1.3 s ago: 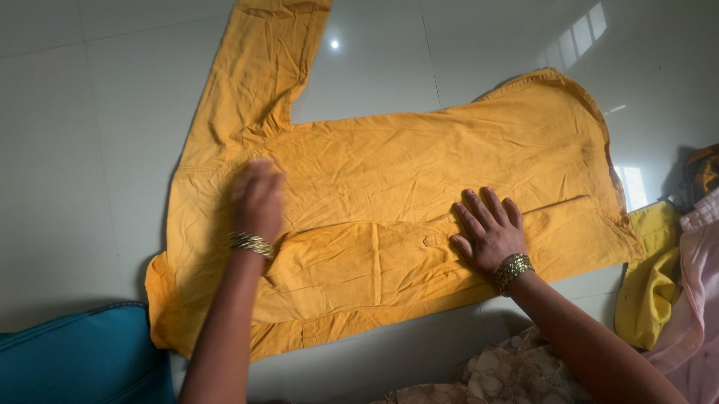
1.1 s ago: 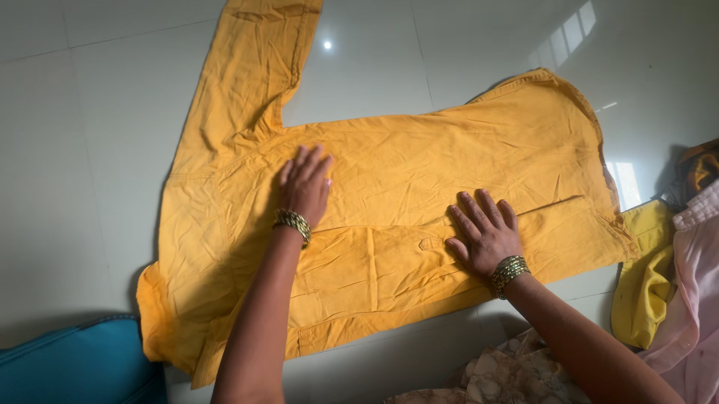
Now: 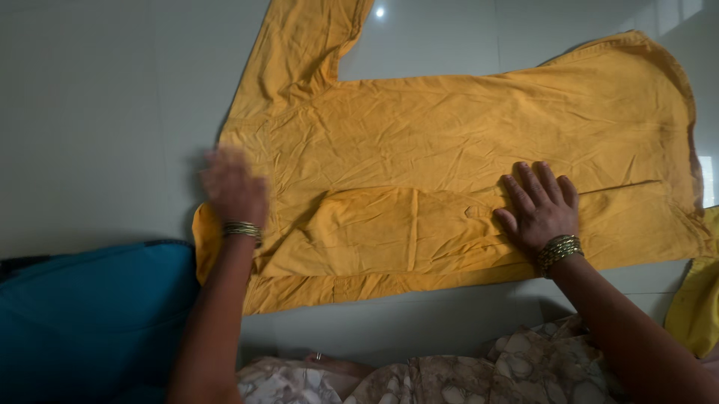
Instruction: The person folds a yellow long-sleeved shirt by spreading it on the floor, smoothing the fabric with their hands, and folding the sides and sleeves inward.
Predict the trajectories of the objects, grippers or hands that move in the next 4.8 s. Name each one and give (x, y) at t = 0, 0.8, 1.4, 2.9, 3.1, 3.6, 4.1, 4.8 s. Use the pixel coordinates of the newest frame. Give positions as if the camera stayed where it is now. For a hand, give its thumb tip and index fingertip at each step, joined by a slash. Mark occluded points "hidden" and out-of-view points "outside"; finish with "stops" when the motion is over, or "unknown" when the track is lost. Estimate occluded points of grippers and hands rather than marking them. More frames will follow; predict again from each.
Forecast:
yellow long-sleeved shirt: (433, 174) (433, 174) (432, 172) (415, 166) (415, 166) (415, 166) (415, 166) (421, 158)
left hand: (265, 177)/(235, 149) (292, 199)/(272, 166) (213, 222)/(185, 202) (382, 162)/(364, 132) (332, 149)/(301, 125) (298, 166)/(267, 146) (340, 87)/(359, 51) (228, 57)/(221, 46)
right hand: (498, 210)/(509, 174) (503, 207)/(513, 173) (507, 200)/(518, 168) (436, 177)/(443, 139) (504, 136)/(525, 99) (580, 137)/(615, 114) (574, 54)/(587, 21) (643, 34)/(640, 40)

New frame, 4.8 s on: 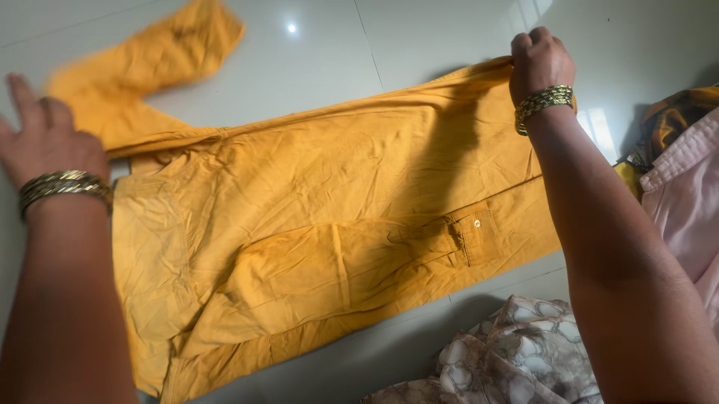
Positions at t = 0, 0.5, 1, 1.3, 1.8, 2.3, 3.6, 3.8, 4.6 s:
yellow long-sleeved shirt: (343, 208) (364, 228) (375, 258) (377, 265) (380, 275) (384, 267) (380, 260) (378, 260) (355, 269)
left hand: (88, 145)/(78, 132) (63, 265)/(51, 270) (162, 382)/(146, 364) (192, 399)/(194, 371) (230, 324)/(188, 313) (122, 363)/(129, 362) (151, 257)/(136, 231) (179, 251)/(135, 234) (312, 269)/(286, 237)
right hand: (524, 51)/(522, 57) (560, 109)/(560, 113) (574, 186)/(575, 187) (575, 198)/(575, 195) (497, 231)/(506, 207) (481, 237)/(488, 207) (478, 239)/(484, 210) (477, 239)/(482, 210) (451, 226)/(441, 208)

